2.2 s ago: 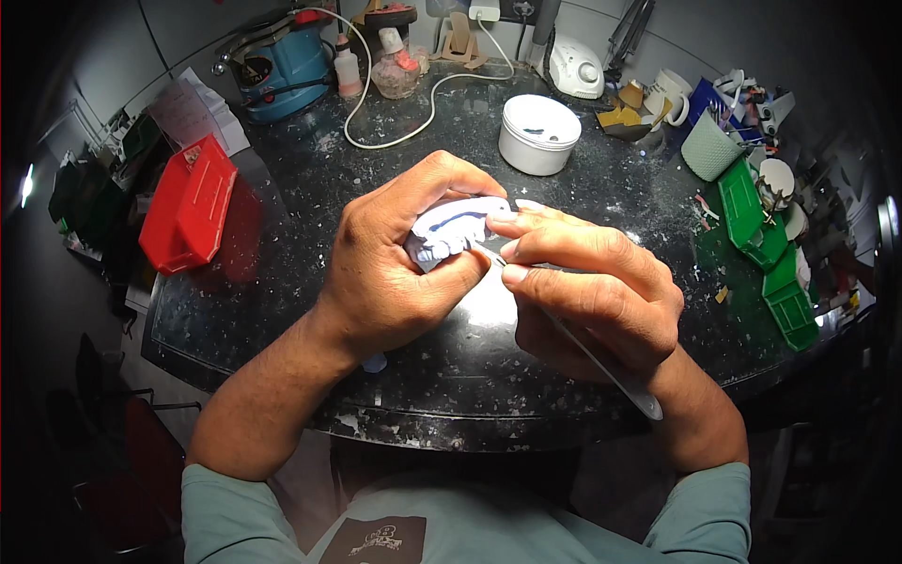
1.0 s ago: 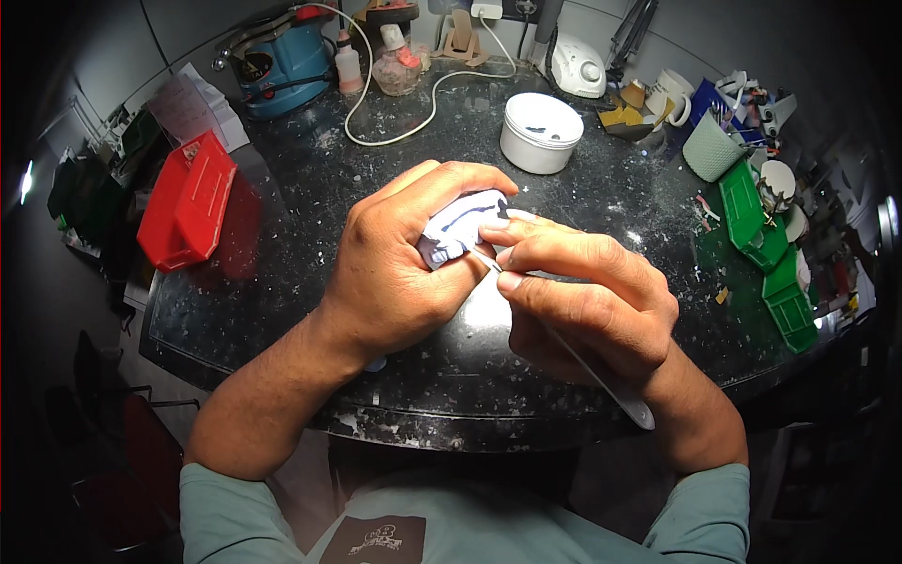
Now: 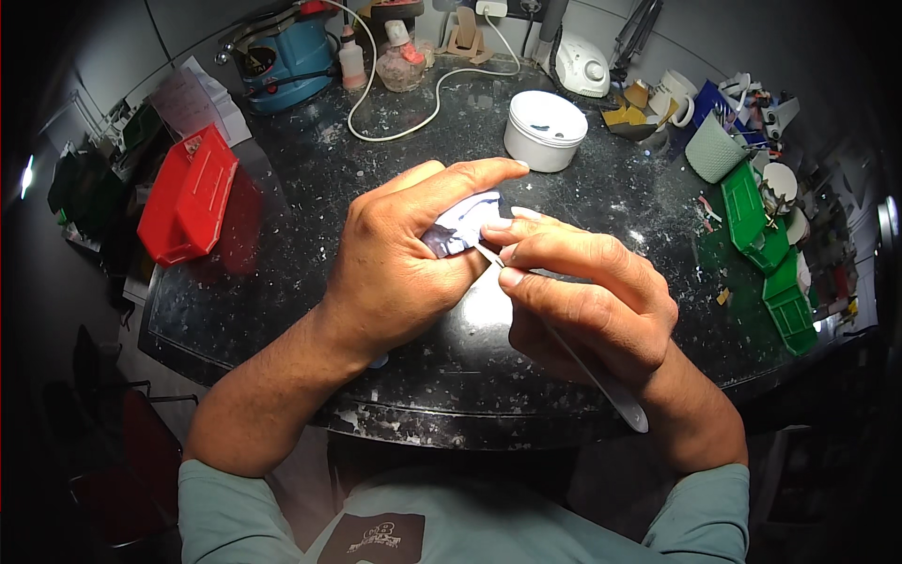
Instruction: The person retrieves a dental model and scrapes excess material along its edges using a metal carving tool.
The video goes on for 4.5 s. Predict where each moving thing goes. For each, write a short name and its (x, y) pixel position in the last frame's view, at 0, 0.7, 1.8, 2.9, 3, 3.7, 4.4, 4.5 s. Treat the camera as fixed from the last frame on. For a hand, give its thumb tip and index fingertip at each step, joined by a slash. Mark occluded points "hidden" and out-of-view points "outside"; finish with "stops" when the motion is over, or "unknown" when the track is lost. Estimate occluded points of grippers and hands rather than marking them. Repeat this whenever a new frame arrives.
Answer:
metal carving scalpel: (560, 337) (560, 335) (583, 326) (584, 330) (584, 330) (588, 330) (585, 322) (583, 330)
left hand: (478, 247)/(506, 171) (483, 250)/(506, 199) (472, 274)/(500, 208) (478, 273)/(498, 219) (478, 273)/(498, 219) (482, 268)/(502, 188) (478, 259)/(497, 183) (481, 260)/(508, 179)
right hand: (508, 302)/(516, 274) (510, 297)/(522, 270) (533, 279)/(531, 264) (526, 286)/(532, 269) (525, 286)/(532, 269) (527, 288)/(537, 265) (530, 283)/(537, 257) (522, 293)/(538, 260)

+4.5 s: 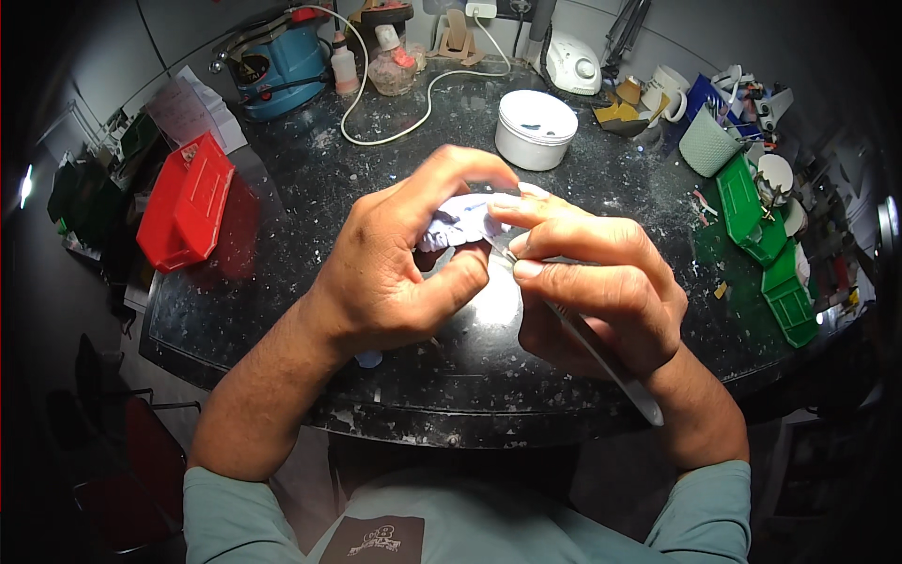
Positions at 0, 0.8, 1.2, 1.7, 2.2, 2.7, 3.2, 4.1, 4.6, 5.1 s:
pale blue dental model: (459, 220) (450, 228) (447, 234) (442, 240) (445, 235) (446, 239) (458, 230) (442, 182) (445, 198) (443, 229)
metal carving scalpel: (572, 324) (571, 320) (574, 318) (568, 329) (576, 324) (580, 325) (594, 317) (588, 303) (583, 290) (575, 322)
left hand: (470, 258)/(496, 178) (457, 251)/(486, 197) (456, 261)/(478, 210) (448, 264)/(473, 213) (455, 272)/(479, 207) (457, 271)/(480, 209) (466, 264)/(493, 201) (426, 160)/(472, 164) (464, 204)/(490, 188) (473, 257)/(493, 188)
right hand: (510, 289)/(524, 255) (517, 282)/(518, 258) (515, 279)/(520, 256) (514, 291)/(520, 269) (519, 290)/(521, 269) (515, 290)/(529, 270) (519, 277)/(537, 256) (534, 249)/(547, 234) (530, 249)/(537, 230) (519, 288)/(522, 260)

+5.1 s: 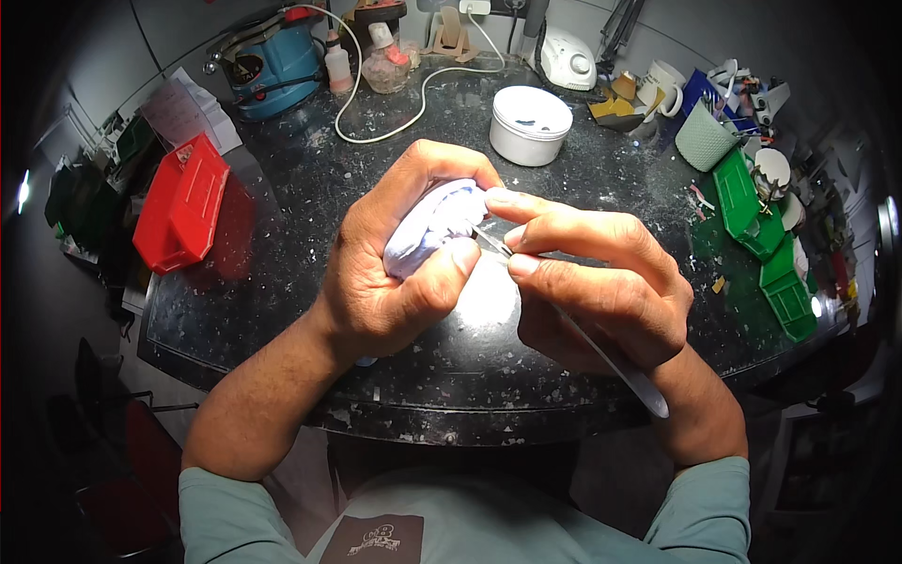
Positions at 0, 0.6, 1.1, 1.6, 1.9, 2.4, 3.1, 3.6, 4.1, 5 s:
pale blue dental model: (433, 226) (428, 232) (427, 226) (426, 228) (425, 229) (427, 227) (438, 223) (441, 219) (459, 216) (437, 228)
metal carving scalpel: (568, 317) (573, 319) (569, 321) (576, 318) (563, 325) (561, 328) (561, 316) (558, 320) (592, 341) (585, 339)
left hand: (464, 253)/(482, 183) (471, 252)/(483, 195) (469, 243)/(477, 192) (466, 249)/(475, 194) (460, 267)/(470, 191) (466, 260)/(474, 182) (471, 255)/(475, 177) (481, 245)/(476, 176) (499, 298)/(476, 136) (511, 290)/(416, 171)
right hand: (510, 284)/(512, 256) (511, 276)/(518, 261) (507, 283)/(521, 260) (510, 285)/(521, 260) (506, 293)/(514, 269) (505, 298)/(512, 265) (506, 284)/(506, 259) (510, 279)/(518, 266) (527, 291)/(569, 275) (516, 304)/(572, 286)

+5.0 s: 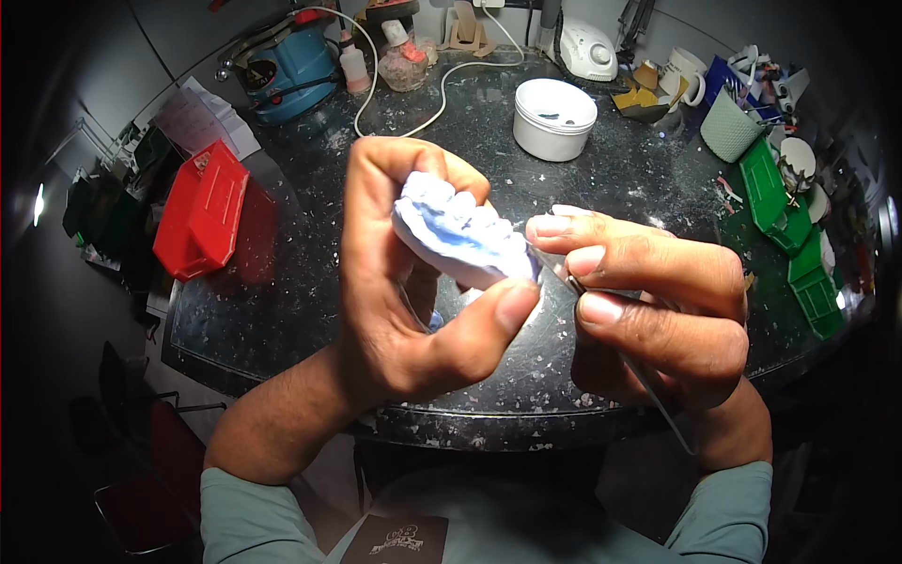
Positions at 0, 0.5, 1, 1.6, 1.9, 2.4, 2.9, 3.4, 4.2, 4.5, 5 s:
pale blue dental model: (464, 235) (476, 268) (470, 258) (465, 255) (473, 260) (475, 260) (471, 250) (471, 255) (472, 262) stops
metal carving scalpel: (620, 354) (599, 365) (591, 353) (670, 283) (613, 356) (605, 356) (595, 347) (594, 353) (591, 363) (590, 364) (593, 370)
left hand: (544, 301)/(439, 174) (537, 358)/(478, 210) (518, 319)/(479, 208) (519, 299)/(469, 211) (505, 316)/(488, 218) (501, 318)/(489, 221) (507, 304)/(499, 215) (510, 314)/(511, 228) (502, 323)/(497, 226) (528, 313)/(484, 227) (523, 308)/(487, 231)
right hand: (548, 314)/(609, 300) (534, 355)/(572, 325) (532, 339)/(561, 314) (606, 213)/(634, 215) (538, 331)/(576, 310) (536, 340)/(565, 319) (536, 322)/(554, 305) (575, 268)/(591, 272) (530, 351)/(551, 329) (532, 346)/(548, 327) (536, 342)/(554, 330)

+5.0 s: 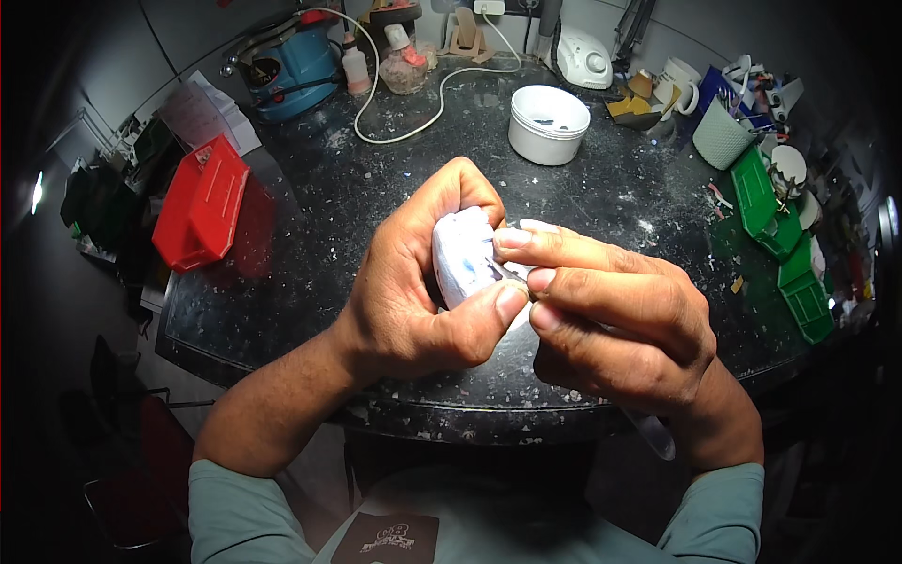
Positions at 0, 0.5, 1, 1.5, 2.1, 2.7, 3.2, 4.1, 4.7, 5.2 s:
pale blue dental model: (465, 255) (466, 252) (459, 224) (462, 241) (461, 245) (461, 250) (461, 247) (460, 241) (460, 238) (454, 235)
metal carving scalpel: (581, 360) (605, 349) (593, 329) (584, 339) (586, 344) (593, 337) (576, 342) (575, 337) (572, 336) (591, 330)
left hand: (513, 298)/(481, 227) (519, 308)/(495, 188) (507, 258)/(518, 192) (520, 285)/(520, 217) (513, 291)/(512, 257) (499, 305)/(511, 263) (512, 300)/(508, 265) (504, 294)/(505, 260) (488, 285)/(493, 267) (509, 277)/(504, 265)
right hand: (525, 334)/(542, 317) (534, 330)/(583, 298) (535, 285)/(560, 270) (525, 305)/(539, 284) (527, 314)/(540, 293) (530, 311)/(539, 283) (521, 311)/(522, 287) (519, 302)/(525, 278) (521, 300)/(534, 282) (529, 283)/(531, 266)

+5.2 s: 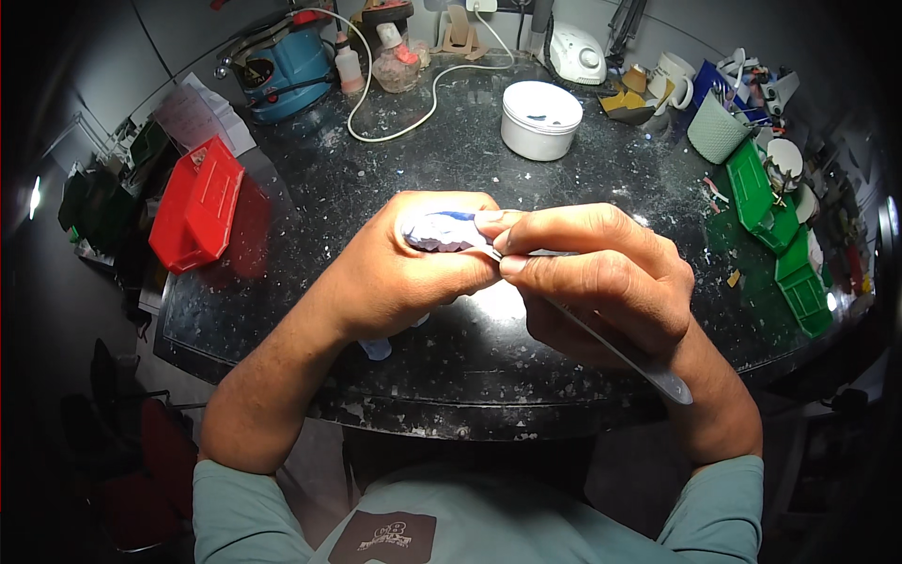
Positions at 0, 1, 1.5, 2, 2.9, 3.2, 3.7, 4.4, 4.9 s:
pale blue dental model: (441, 230) (445, 232) (438, 237) (452, 235) (436, 172) (454, 191) (458, 235) stops
metal carving scalpel: (578, 321) (585, 316) (576, 318) (610, 300) (603, 272) (596, 273) (596, 234) stops
left hand: (496, 270)/(492, 259) (498, 274)/(503, 256) (496, 280)/(490, 254) (525, 287)/(517, 233) (380, 128)/(490, 138) (395, 136)/(500, 162) (419, 150)/(529, 224) (430, 146)/(531, 228) (426, 148)/(522, 225)
right hand: (516, 276)/(515, 259) (517, 274)/(518, 255) (511, 273)/(512, 258) (533, 245)/(563, 237) (540, 229)/(567, 213) (529, 233)/(547, 207) (532, 230)/(533, 210) (531, 230)/(528, 206) (525, 239)/(522, 214)

